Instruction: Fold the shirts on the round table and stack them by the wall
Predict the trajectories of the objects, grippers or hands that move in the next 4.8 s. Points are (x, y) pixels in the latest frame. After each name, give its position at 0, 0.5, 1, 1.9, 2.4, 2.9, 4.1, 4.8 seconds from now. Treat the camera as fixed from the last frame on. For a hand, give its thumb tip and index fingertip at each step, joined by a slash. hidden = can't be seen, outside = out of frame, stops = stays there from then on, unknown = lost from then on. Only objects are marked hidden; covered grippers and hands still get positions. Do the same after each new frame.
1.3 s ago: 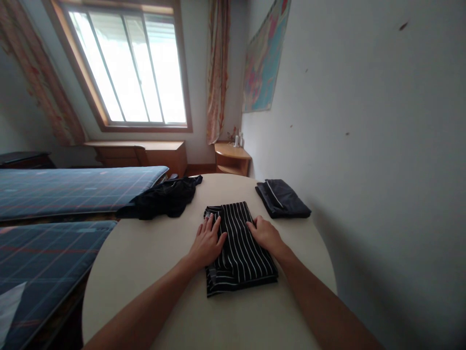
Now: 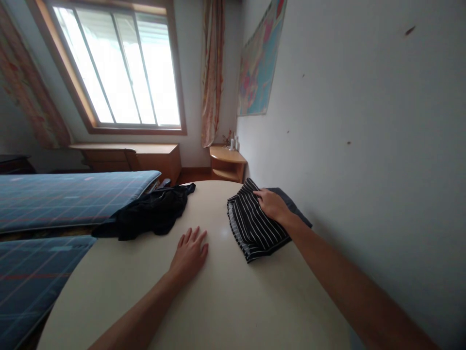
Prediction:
black shirt with white stripes: (256, 222) (265, 203) (283, 205) (286, 209) stops
black shirt with small logo: (151, 212) (151, 212) (151, 212) (151, 212) (151, 212) (153, 211) (188, 224) (216, 260)
left hand: (205, 245)/(206, 232) (205, 245)/(206, 232) (205, 245)/(206, 232) (205, 245)/(206, 232) (180, 228)/(180, 216) (166, 218)/(163, 207) (217, 250)/(209, 225) (204, 264)/(210, 253)
right hand: (259, 198)/(252, 192) (259, 178)/(253, 175) (288, 191)/(286, 186) (258, 206)/(264, 196) (230, 229)/(232, 221) (231, 238)/(231, 227) (237, 231)/(231, 220) (252, 225)/(236, 229)

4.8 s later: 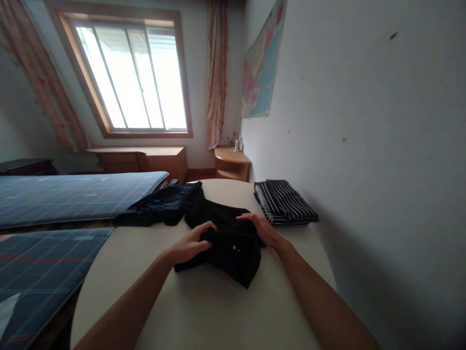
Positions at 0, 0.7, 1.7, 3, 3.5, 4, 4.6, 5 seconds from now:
black shirt with small logo: (220, 241) (221, 257) (215, 286) (209, 277) (207, 261) (204, 270) (209, 238) (207, 242)
left hand: (210, 244)/(215, 236) (210, 237)/(214, 231) (204, 241)/(210, 233) (205, 235)/(205, 219) (176, 211)/(180, 208) unknown
right hand: (252, 213)/(238, 219) (242, 233)/(251, 242) (246, 236)/(243, 236) (253, 208)/(253, 200) (258, 205)/(256, 199) (249, 237)/(245, 214) (248, 188)/(247, 177) (235, 217)/(233, 206)

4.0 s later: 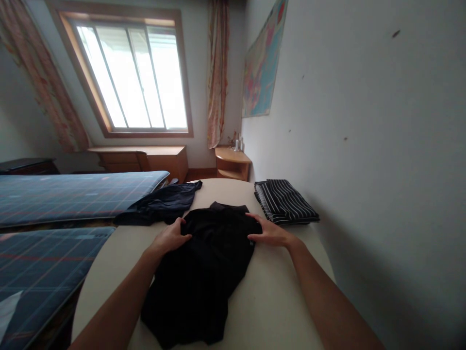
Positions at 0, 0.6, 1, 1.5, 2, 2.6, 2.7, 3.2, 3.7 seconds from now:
black shirt with small logo: (204, 269) (209, 237) (207, 241) (206, 242) (203, 236) (207, 229) stops
right hand: (249, 237)/(245, 214) (248, 187)/(247, 177) (235, 216)/(234, 206) (235, 233)/(239, 222) (251, 212)/(252, 211) (247, 220)/(246, 209) (250, 218)/(247, 209) (254, 218)/(260, 197) (252, 212)/(254, 217)

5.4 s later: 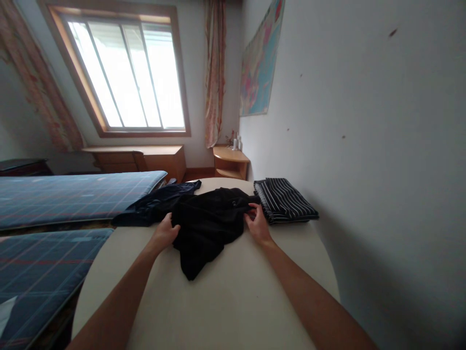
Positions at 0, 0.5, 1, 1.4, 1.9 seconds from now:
left hand: (177, 225)/(178, 214) (179, 221)/(179, 213) (166, 207)/(160, 203) (171, 211)/(166, 199) (163, 215)/(159, 208)
right hand: (245, 214)/(248, 206) (249, 215)/(250, 206) (258, 209)/(263, 194) (260, 206)/(264, 197) (263, 212)/(261, 203)

